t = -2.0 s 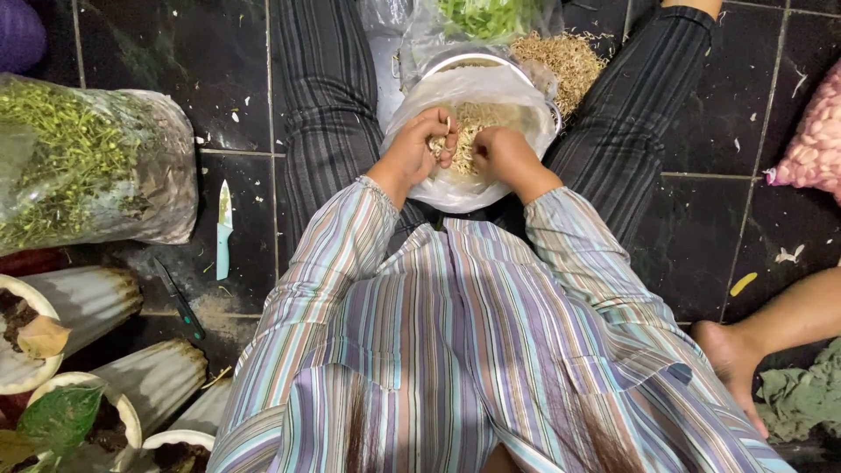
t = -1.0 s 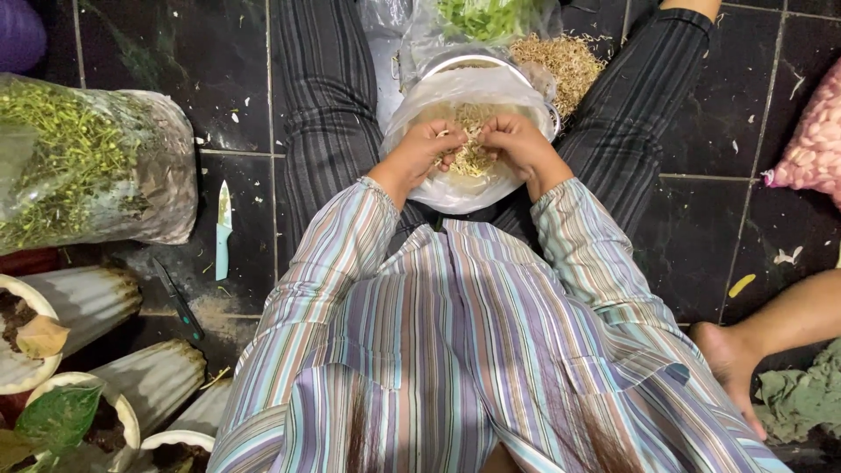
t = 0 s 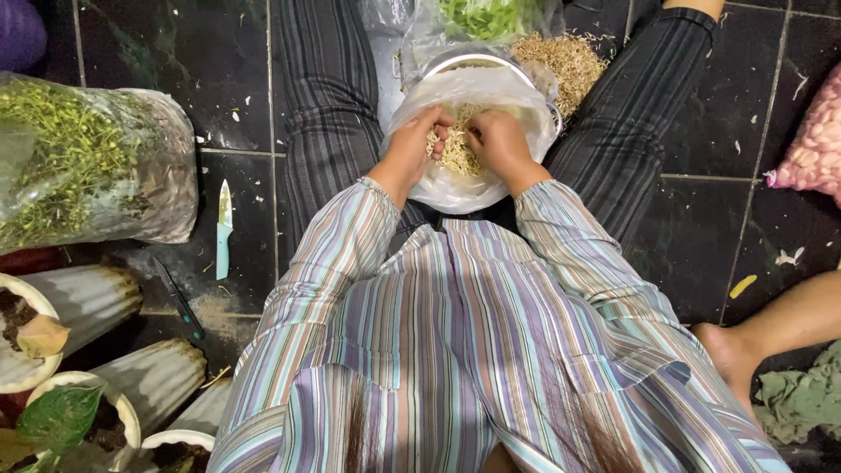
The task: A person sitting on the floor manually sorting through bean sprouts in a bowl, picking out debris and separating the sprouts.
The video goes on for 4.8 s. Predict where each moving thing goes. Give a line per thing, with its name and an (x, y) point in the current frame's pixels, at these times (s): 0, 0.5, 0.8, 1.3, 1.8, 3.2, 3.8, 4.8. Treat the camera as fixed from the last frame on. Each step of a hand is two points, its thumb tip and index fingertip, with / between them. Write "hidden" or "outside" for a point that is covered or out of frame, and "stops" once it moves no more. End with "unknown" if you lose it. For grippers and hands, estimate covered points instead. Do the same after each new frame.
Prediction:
handful of pale bean sprouts: (435, 141) (432, 125) (432, 123) (432, 123) (427, 130) (433, 131) (428, 141) (426, 144)
left hand: (437, 106)/(451, 120) (457, 128)/(457, 121) (455, 125)/(453, 117) (454, 132)/(450, 125) (437, 115)/(434, 110) (453, 135)/(449, 134) (437, 121)/(444, 116) (440, 123)/(439, 125)
right hand: (469, 135)/(471, 127) (465, 128)/(467, 130) (460, 125)/(462, 127) (459, 121)/(462, 123) (474, 124)/(466, 121) (463, 123)/(464, 117) (467, 148)/(469, 138) (465, 132)/(467, 123)

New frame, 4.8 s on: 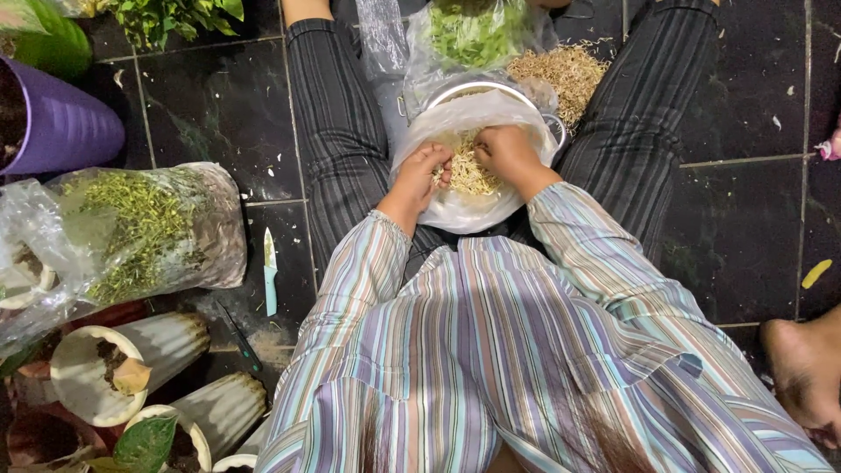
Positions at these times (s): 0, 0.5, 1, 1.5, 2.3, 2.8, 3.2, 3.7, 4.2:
left hand: (448, 151)/(448, 153) (452, 154)/(450, 155) (467, 167)/(460, 158) (465, 163)/(460, 160) (444, 148)/(450, 151) (445, 151)/(450, 153) (457, 152)/(462, 158) stops
right hand: (478, 154)/(480, 145) (471, 160)/(473, 151) (464, 152)/(468, 150) (463, 150)/(469, 149) (496, 153)/(486, 151) (488, 155)/(492, 156) (471, 154)/(472, 148) (466, 151)/(469, 149) (465, 148)/(470, 148)

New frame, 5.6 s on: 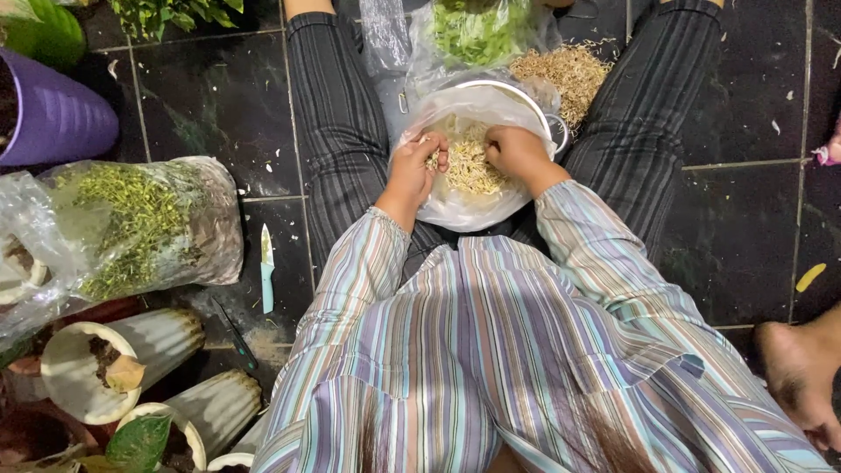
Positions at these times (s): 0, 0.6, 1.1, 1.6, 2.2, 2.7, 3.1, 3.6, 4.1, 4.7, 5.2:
left hand: (437, 134)/(442, 139) (444, 136)/(446, 141) (463, 158)/(462, 158) (453, 149)/(453, 150) (431, 140)/(437, 137) (433, 139)/(439, 138) (441, 141)/(446, 142) (461, 154)/(459, 148) (444, 145)/(449, 145) (459, 150)/(454, 152) (443, 147)/(444, 144)
right hand: (489, 148)/(488, 145) (491, 155)/(493, 146) (473, 169)/(474, 162) (481, 146)/(479, 140) (459, 162)/(458, 160) (475, 168)/(471, 156) (488, 161)/(490, 161) (474, 147)/(476, 152) (481, 154)/(478, 144) (469, 155)/(471, 149) (485, 141)/(473, 136)

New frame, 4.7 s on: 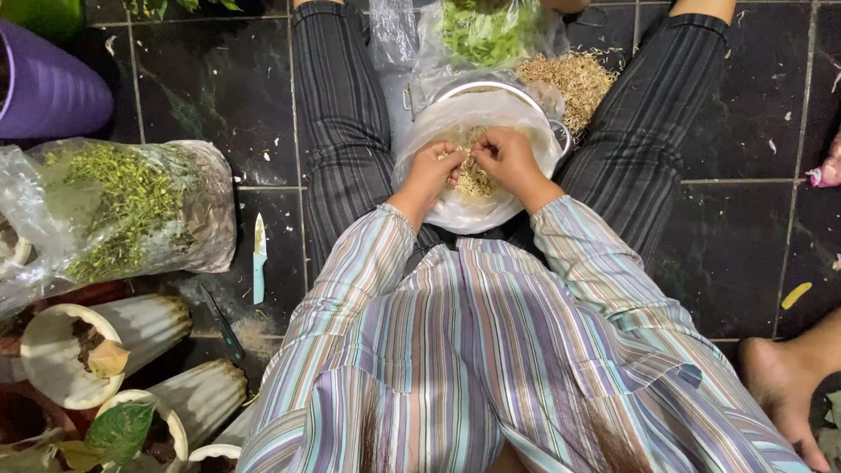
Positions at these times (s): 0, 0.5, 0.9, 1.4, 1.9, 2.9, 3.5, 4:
left hand: (464, 152)/(459, 153) (449, 147)/(450, 144) (450, 147)/(452, 142) (468, 158)/(465, 153) (447, 138)/(446, 142) (467, 155)/(463, 148) (467, 160)/(469, 156) (467, 157)/(467, 157)
right hand: (474, 157)/(477, 152) (491, 144)/(479, 139) (476, 151)/(475, 145) (467, 152)/(468, 146) (478, 150)/(479, 141) (471, 150)/(474, 153) (473, 146)/(475, 142) (476, 145)/(480, 145)

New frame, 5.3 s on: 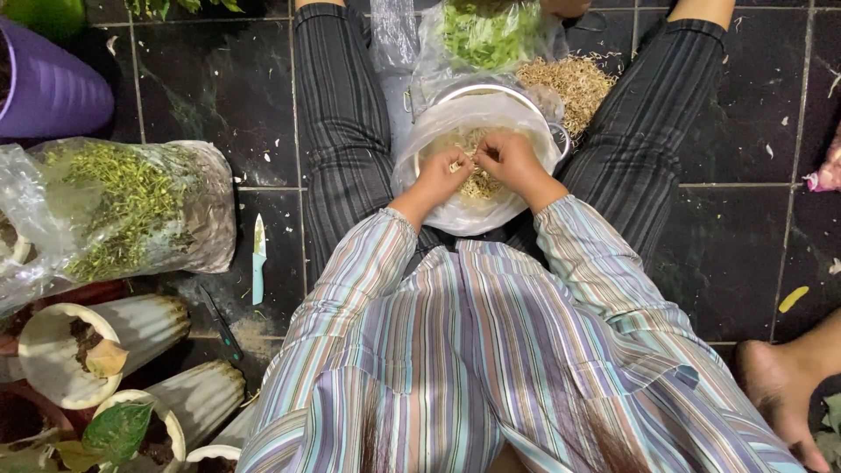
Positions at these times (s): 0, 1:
left hand: (471, 170)/(471, 171) (463, 162)/(455, 154)
right hand: (476, 159)/(480, 156) (591, 96)/(592, 94)

